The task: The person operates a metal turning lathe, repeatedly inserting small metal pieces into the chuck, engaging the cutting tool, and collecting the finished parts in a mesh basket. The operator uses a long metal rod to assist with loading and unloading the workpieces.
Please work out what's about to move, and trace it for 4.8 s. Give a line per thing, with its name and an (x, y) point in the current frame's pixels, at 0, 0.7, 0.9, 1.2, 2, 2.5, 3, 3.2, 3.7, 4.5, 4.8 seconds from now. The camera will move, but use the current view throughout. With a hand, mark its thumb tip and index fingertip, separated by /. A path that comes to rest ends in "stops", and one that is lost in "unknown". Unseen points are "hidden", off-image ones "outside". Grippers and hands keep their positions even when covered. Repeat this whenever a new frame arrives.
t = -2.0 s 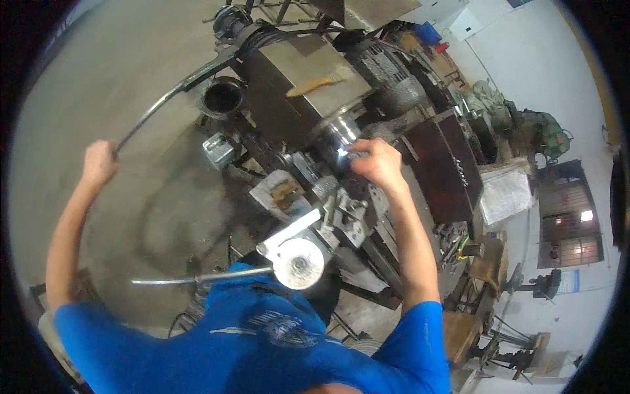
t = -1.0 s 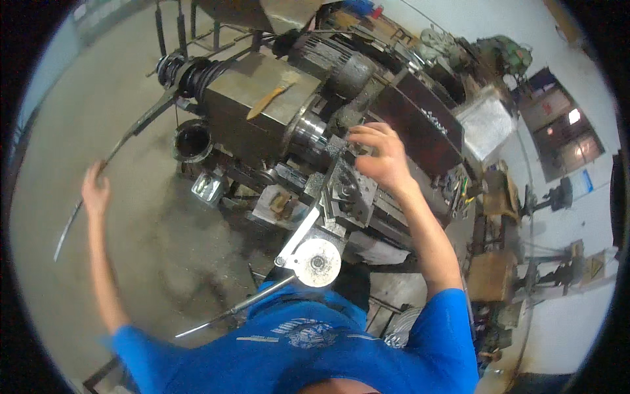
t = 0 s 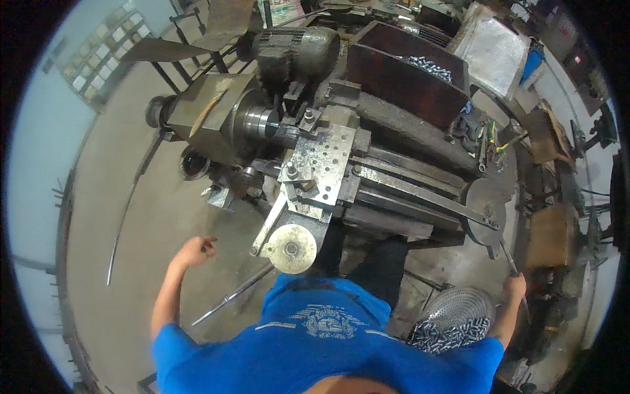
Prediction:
cross-slide lever with brass disc: (236, 294) (244, 284) (245, 285) (246, 284) stops
carriage feed lever with steel disc: (513, 269) (488, 294) (479, 299) (478, 299) (475, 311) (475, 313) (475, 312) (475, 312) (472, 311) stops
perforated steel tool carriage: (321, 162) (317, 158) (316, 158) (316, 156) (307, 160) (310, 162) (311, 161) (312, 161) (312, 161) (316, 162) (317, 162)
left hand: (214, 254)/(215, 242) (252, 288)/(258, 281) (252, 288)/(259, 282) (255, 289)/(258, 282) (254, 285)/(263, 285) (256, 286)/(265, 288) (256, 287)/(265, 289) (256, 287)/(266, 288) (256, 288)/(265, 289) (256, 288)/(267, 287) (256, 288)/(270, 284)
right hand: (509, 279)/(518, 271) (479, 308)/(488, 306) (471, 310)/(479, 309) (467, 312)/(478, 308) (448, 366)/(449, 372) (444, 370)/(446, 374) (440, 369)/(443, 376) (438, 371)/(441, 377) (434, 370)/(437, 377) (429, 371)/(433, 377) (427, 372)/(428, 375)

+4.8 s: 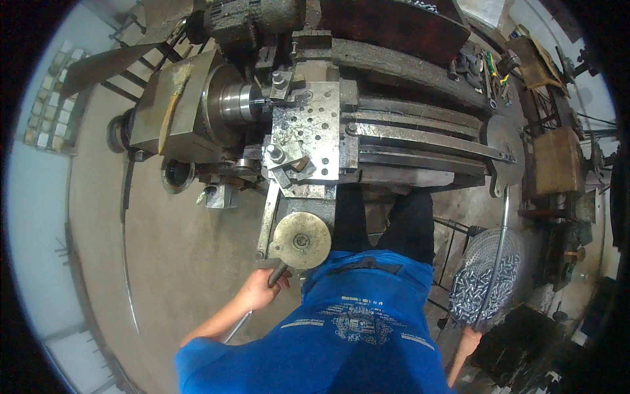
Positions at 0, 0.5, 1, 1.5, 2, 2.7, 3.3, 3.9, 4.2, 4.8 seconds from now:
long steel collet lever: (124, 226) (124, 226) (124, 226) (124, 226) (124, 226) (124, 226) (128, 228) (153, 241) (138, 247) (138, 247)
cross-slide lever with brass disc: (267, 288) (266, 288) (266, 286) (261, 288) (256, 298) stops
carriage feed lever with steel disc: (499, 259) (496, 260) (497, 257) (538, 197) (542, 213) hidden hidden hidden (543, 219) (543, 219)
perforated steel tool carriage: (307, 131) (304, 130) (303, 130) (298, 142) (320, 137) (311, 134) stops
small metal workpiece: (258, 101) (258, 101) (258, 101) (258, 101) (258, 101) (258, 101) (252, 96) (256, 100) (250, 128) (371, 63)
left hand: (275, 287)/(288, 279) (275, 286)/(284, 286) (277, 284)/(284, 283) (270, 288)/(277, 280) (219, 227)/(215, 223) (214, 194)/(209, 193) (127, 257)/(132, 260) (169, 274)/(169, 281) (164, 251)/(151, 238) (180, 160)/(166, 139)
right hand: (467, 329)/(469, 331) (462, 330)/(465, 333) (483, 272)/(502, 263) (539, 202)/(545, 195) (532, 216)/(545, 207) (516, 155)/(515, 138) (254, 97)/(254, 94) (262, 103)/(261, 96) (289, 150)/(257, 138) (397, 88)/(373, 68)

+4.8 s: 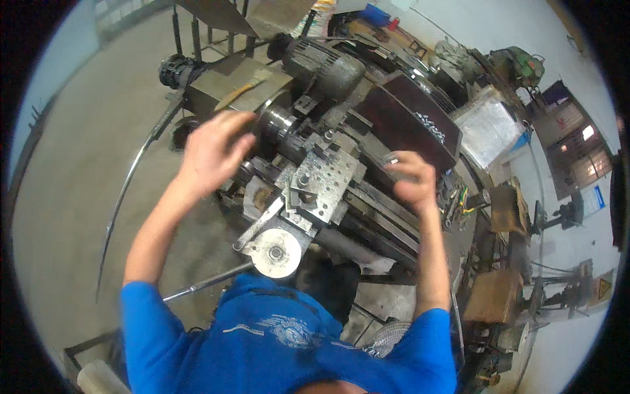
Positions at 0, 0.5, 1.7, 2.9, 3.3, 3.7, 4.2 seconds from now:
wooden-handled brush: (239, 93) (240, 96) (289, 143) hidden hidden hidden (242, 92)
small metal workpiece: hidden hidden hidden hidden hidden (388, 340) (368, 264)
left hand: (247, 136)/(248, 114) (228, 117)/(229, 103) (273, 151)/(276, 143) (194, 70)/(197, 55) (191, 93)/(193, 76) (227, 128)/(231, 110) (361, 267)/(351, 261)
right hand: (398, 184)/(391, 165) (385, 208)/(388, 182) (394, 269)/(396, 252) (371, 358)/(374, 356) (369, 358)/(373, 357) (386, 347)/(391, 335) (362, 293)/(363, 270)

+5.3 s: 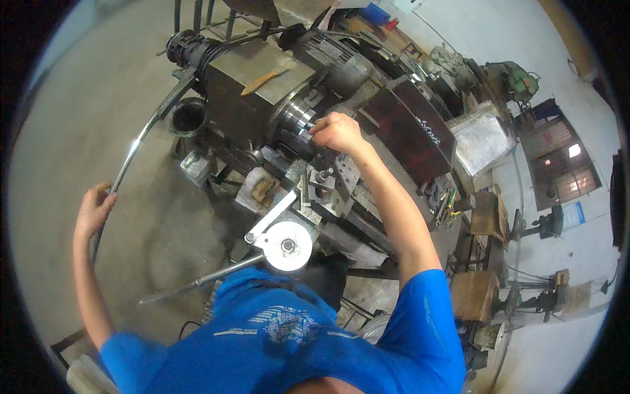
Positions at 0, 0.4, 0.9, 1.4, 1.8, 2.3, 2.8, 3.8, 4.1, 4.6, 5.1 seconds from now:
long steel collet lever: (134, 147) (132, 150) (111, 142) (106, 123) (122, 105) (122, 121) stops
cross-slide lever with brass disc: (209, 279) (209, 279) (209, 279) (209, 279) (209, 279) (209, 279) (209, 279) (215, 270) (214, 271) (219, 268) (224, 268)
carriage feed lever with steel disc: (446, 317) (446, 317) (446, 317) (446, 317) (446, 317) (446, 317) (436, 313) (404, 329) (402, 329) (394, 334) (391, 338)
perforated steel tool carriage: (334, 184) (334, 184) (334, 184) (334, 184) (334, 184) (334, 184) (301, 171) (308, 167) (310, 166) (299, 165) (296, 164)
small metal workpiece: (311, 126) (307, 132) (304, 129) (321, 138) stops
left hand: (111, 194)/(110, 188) (115, 204)/(108, 204) (79, 189)/(79, 185) (67, 161)/(69, 157) (97, 144)/(98, 134) (180, 158)/(184, 152) (183, 227)/(183, 214) (222, 275)/(223, 271) (223, 276)/(226, 270) (233, 273)/(235, 265) (234, 268)/(233, 267)
right hand: (317, 140)/(315, 133) (315, 140)/(308, 133) (315, 141)/(307, 129) (328, 147)/(321, 136) (330, 145)/(322, 129) (421, 264)/(422, 248) (433, 321)/(438, 319) (394, 340)/(400, 340) (393, 341)/(402, 341) (370, 381)/(372, 384) (369, 383)/(370, 387)

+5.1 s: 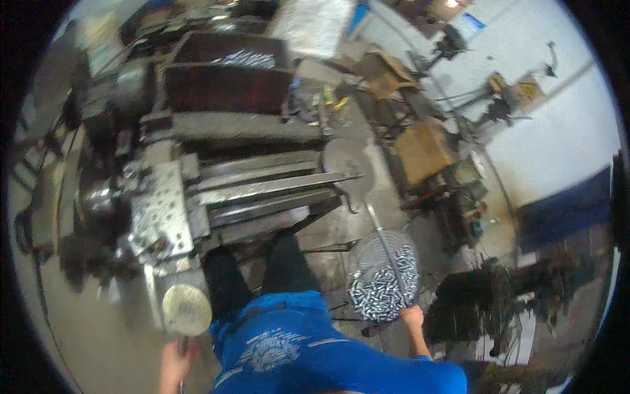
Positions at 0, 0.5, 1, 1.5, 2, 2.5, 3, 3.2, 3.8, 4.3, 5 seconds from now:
cross-slide lever with brass disc: (182, 357) (183, 349) (186, 346) (184, 356) (184, 356) (184, 357) (186, 358) (185, 359) (181, 359) (179, 359) (181, 373)
carriage feed lever with steel disc: (389, 256) (390, 259) (388, 258) (393, 260) (393, 255) (389, 262) (388, 261) (387, 262) (373, 263) (399, 225) (411, 194)
perforated steel tool carriage: (157, 212) (167, 210) (170, 208) (183, 209) (182, 205) (178, 205) (177, 206) (176, 206) (167, 209) (162, 217) (170, 215)
left hand: (192, 345)/(193, 343) (186, 341)/(186, 335) (188, 337)/(188, 331) (198, 351)/(200, 346) (203, 350)/(204, 345) (199, 352)/(203, 350) (199, 351)/(202, 346) (199, 352)/(202, 346) (192, 355)/(199, 349) (189, 354)/(188, 348) (148, 334)/(149, 330)
right hand: (405, 311)/(410, 312) (400, 316)/(409, 316) (398, 318)/(407, 318) (398, 319)/(407, 322) (400, 319)/(408, 320) (397, 322)/(406, 322) (395, 323)/(403, 323) (394, 323)/(402, 326) (377, 324)/(388, 318) (394, 228)/(402, 217) (402, 197)/(412, 184)

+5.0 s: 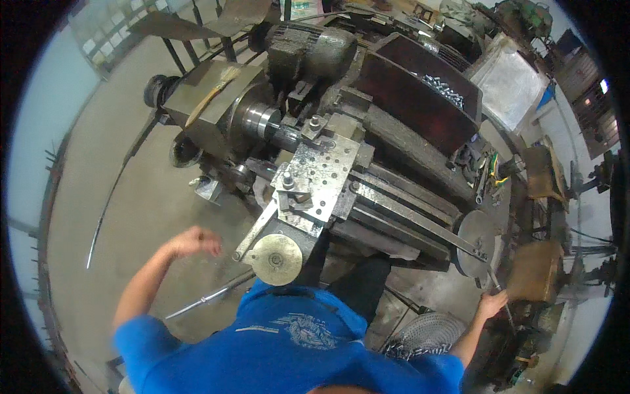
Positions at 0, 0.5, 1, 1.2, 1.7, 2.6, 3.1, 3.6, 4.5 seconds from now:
long steel collet lever: (117, 180) (117, 180) (117, 180) (115, 177) (128, 196) (118, 210) stops
carriage feed lever with steel disc: (501, 297) (491, 317) stops
wooden-handled brush: (210, 97) (210, 97) (210, 97) (210, 97) (210, 97) (210, 97) (209, 100) (217, 102) (274, 122)
small metal workpiece: (275, 126) (275, 126) (275, 126) (275, 126) (276, 127) (287, 211) (364, 154) hidden hidden
left hand: (215, 245)/(217, 243) (215, 180)/(210, 184) (193, 185)/(191, 177) (127, 172)/(127, 166) (122, 224)/(128, 240) (287, 190)/(288, 153) (199, 136)/(192, 113) (207, 123)/(202, 109) (261, 133)/(267, 122)
right hand: (490, 293)/(505, 288) (472, 310)/(476, 304) (392, 161)/(386, 137) (310, 135)/(303, 118) (289, 131)/(282, 126) (328, 243)/(303, 215) (382, 174)/(369, 158) (424, 158)/(422, 132) (436, 247)/(434, 227)

